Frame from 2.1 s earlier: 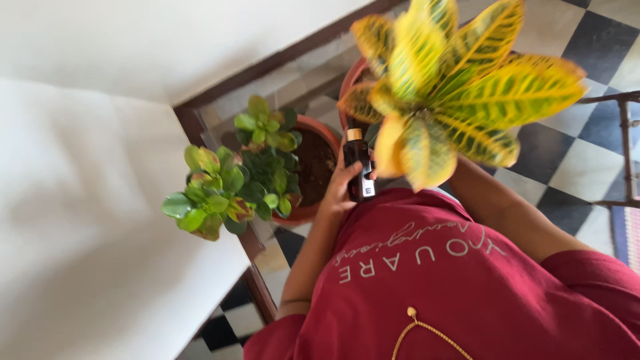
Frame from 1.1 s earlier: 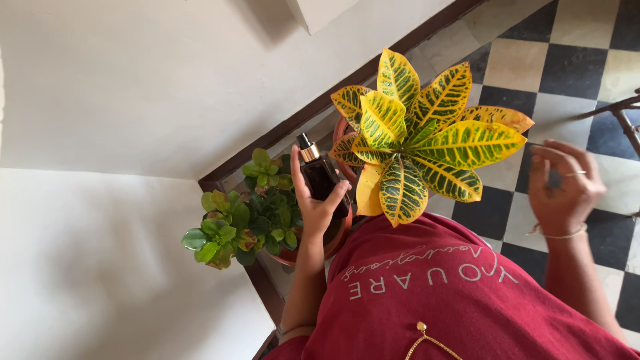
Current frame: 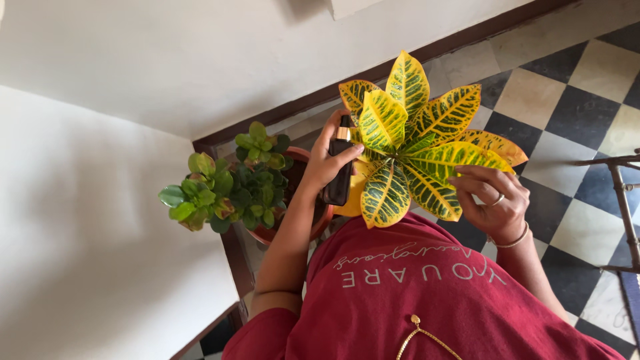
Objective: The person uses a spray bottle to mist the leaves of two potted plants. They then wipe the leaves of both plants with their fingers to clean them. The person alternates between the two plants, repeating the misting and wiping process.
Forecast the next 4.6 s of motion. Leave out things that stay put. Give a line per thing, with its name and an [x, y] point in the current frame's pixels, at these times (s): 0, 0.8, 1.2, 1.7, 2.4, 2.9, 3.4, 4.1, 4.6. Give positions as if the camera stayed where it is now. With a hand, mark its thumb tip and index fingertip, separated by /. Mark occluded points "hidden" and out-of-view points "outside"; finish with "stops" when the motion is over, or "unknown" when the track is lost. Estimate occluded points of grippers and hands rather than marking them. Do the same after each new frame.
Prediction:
dark spray bottle with gold collar: [339, 165] [367, 137] [350, 136] [374, 194] [376, 219] [364, 223] [339, 235] [383, 205] [438, 190]
left hand: [360, 147]/[348, 109] [379, 130]/[398, 111] [373, 144]/[373, 112] [391, 190]/[382, 162] [388, 209]/[373, 188] [380, 215]/[364, 193] [347, 225]/[324, 190] [336, 237]/[340, 215] [361, 204]/[366, 191]
right hand: [461, 181]/[455, 180] [488, 154]/[488, 162] [501, 155]/[498, 163] [491, 156]/[492, 164] [496, 159]/[494, 167] [483, 180]/[482, 187] [368, 234]/[362, 224] [377, 204]/[381, 173] [440, 157]/[429, 151]

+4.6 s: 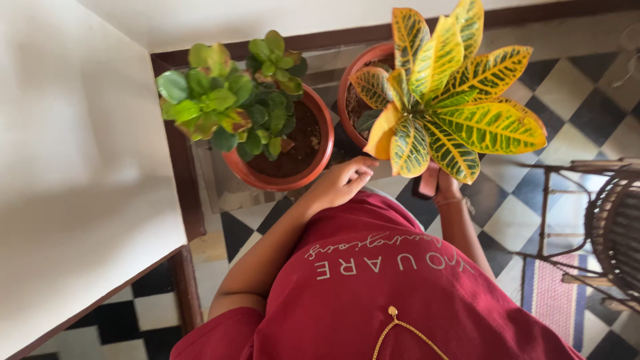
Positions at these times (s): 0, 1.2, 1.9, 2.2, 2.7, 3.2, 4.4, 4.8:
dark spray bottle with gold collar: [428, 180] [423, 141] [438, 138] [453, 136] [451, 132] [452, 129] [457, 127] [462, 130]
left hand: [367, 176]/[373, 163] [406, 131]/[411, 88] [404, 136]/[403, 103] [402, 138]/[403, 107] [407, 139]/[410, 107] [404, 140]/[406, 110] [415, 145]/[409, 106] [415, 145]/[407, 111]
right hand: [440, 148]/[428, 141] [410, 138]/[423, 98] [421, 135]/[432, 94] [442, 145]/[446, 114] [440, 141]/[445, 112] [444, 134]/[446, 107] [448, 133]/[452, 108] [454, 137]/[454, 113]

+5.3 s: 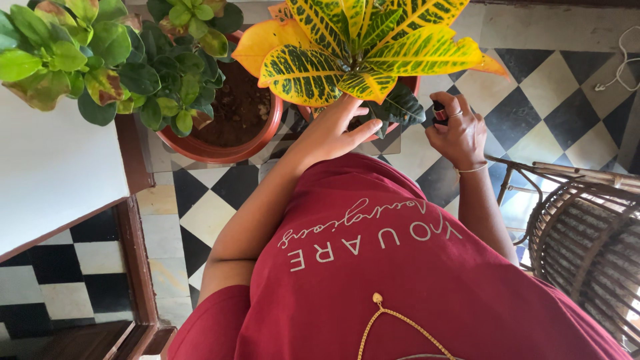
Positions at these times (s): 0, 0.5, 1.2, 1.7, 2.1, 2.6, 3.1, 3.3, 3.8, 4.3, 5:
dark spray bottle with gold collar: [440, 117] [438, 120] [439, 109] [436, 101] [425, 108] [393, 115] [370, 121] [368, 117] [372, 116] [391, 101] [399, 102]
left hand: [380, 123]/[376, 81] [378, 110]/[371, 67] [379, 110]/[372, 65] [381, 110]/[374, 71] [375, 105]/[372, 66] [358, 87]/[370, 63] [361, 86]/[371, 65] [363, 87]/[372, 66] stops
right hand: [432, 125]/[435, 98] [435, 127]/[434, 103] [433, 119]/[436, 91] [431, 108]/[433, 84] [415, 114]/[419, 88] [388, 117]/[383, 96] [370, 121]/[362, 103] [373, 119]/[363, 99] [376, 118]/[367, 97] [387, 108]/[383, 83] [397, 110]/[393, 84]

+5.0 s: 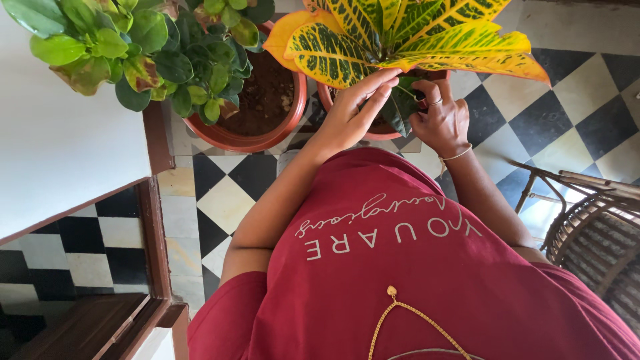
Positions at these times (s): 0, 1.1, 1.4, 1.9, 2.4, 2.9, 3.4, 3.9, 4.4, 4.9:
dark spray bottle with gold collar: [421, 104] [399, 107] [393, 107] hidden hidden hidden hidden hidden [430, 142] [420, 135]
left hand: [387, 89]/[397, 69] [361, 125]/[382, 110] [334, 129]/[338, 112] [360, 117]/[360, 102] [363, 117]/[360, 113] [362, 113]/[366, 100] [374, 112]/[369, 91] [370, 121]/[371, 107] [365, 122]/[367, 106] [346, 141]/[347, 129]
right hand: [417, 112]/[416, 85] [385, 103]/[382, 81] [398, 109]/[377, 82] [395, 106]/[369, 84] [390, 103]/[371, 85] [398, 103]/[380, 82] [409, 101]/[406, 80] [427, 118]/[433, 98] [456, 87]/[437, 77] [432, 104]/[425, 94]

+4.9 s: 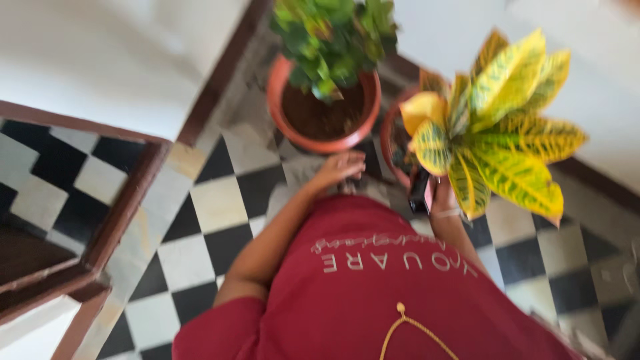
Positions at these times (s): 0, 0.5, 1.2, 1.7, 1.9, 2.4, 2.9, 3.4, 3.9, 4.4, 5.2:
dark spray bottle with gold collar: [422, 185] [367, 219] [324, 205] [307, 179] [302, 160] [292, 122] [263, 27] [284, 29] [268, 30] [279, 55] [285, 60]
left hand: [359, 165]/[362, 157] [323, 199]/[330, 190] [331, 220]/[324, 163] [313, 202]/[322, 158] [309, 167]/[301, 122] [310, 119]/[256, 73] [281, 29]/outside [296, 33]/outside [283, 26]/outside [296, 43]/[301, 5] [308, 51]/[308, 19]
right hand: [441, 162]/[437, 152] [372, 194]/[365, 196] [351, 199]/[346, 170] [401, 198]/[401, 175] [380, 189]/[380, 168] [374, 164]/[368, 138] [348, 103]/[350, 76] [356, 92]/[360, 89] [355, 107]/[360, 107] [353, 93]/[358, 91] [368, 43]/[370, 33]

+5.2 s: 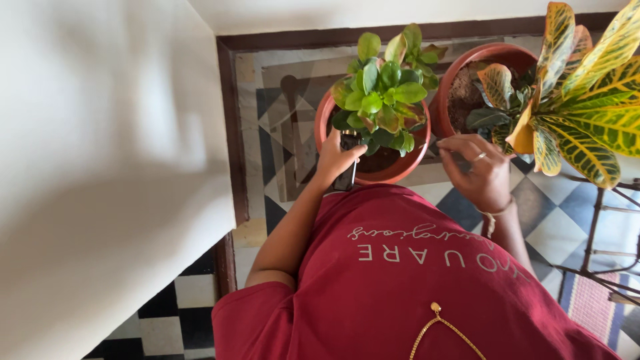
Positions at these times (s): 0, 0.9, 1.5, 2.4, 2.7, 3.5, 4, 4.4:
dark spray bottle with gold collar: [347, 160] [343, 157] [343, 160] [351, 161] [355, 162] [365, 168] stops
left hand: [364, 146]/[350, 118] [362, 141]/[343, 114] [361, 140]/[337, 109] [359, 136]/[342, 106] [361, 130]/[349, 108] [371, 133]/[354, 110] [370, 133]/[362, 123] [357, 130]/[350, 115]
right hand: [443, 150]/[443, 145] [449, 152]/[449, 146] [450, 137]/[450, 134] [447, 137]/[448, 132] [446, 138]/[446, 133] [440, 149]/[439, 144] [442, 151]/[440, 147] [444, 154]/[443, 149]

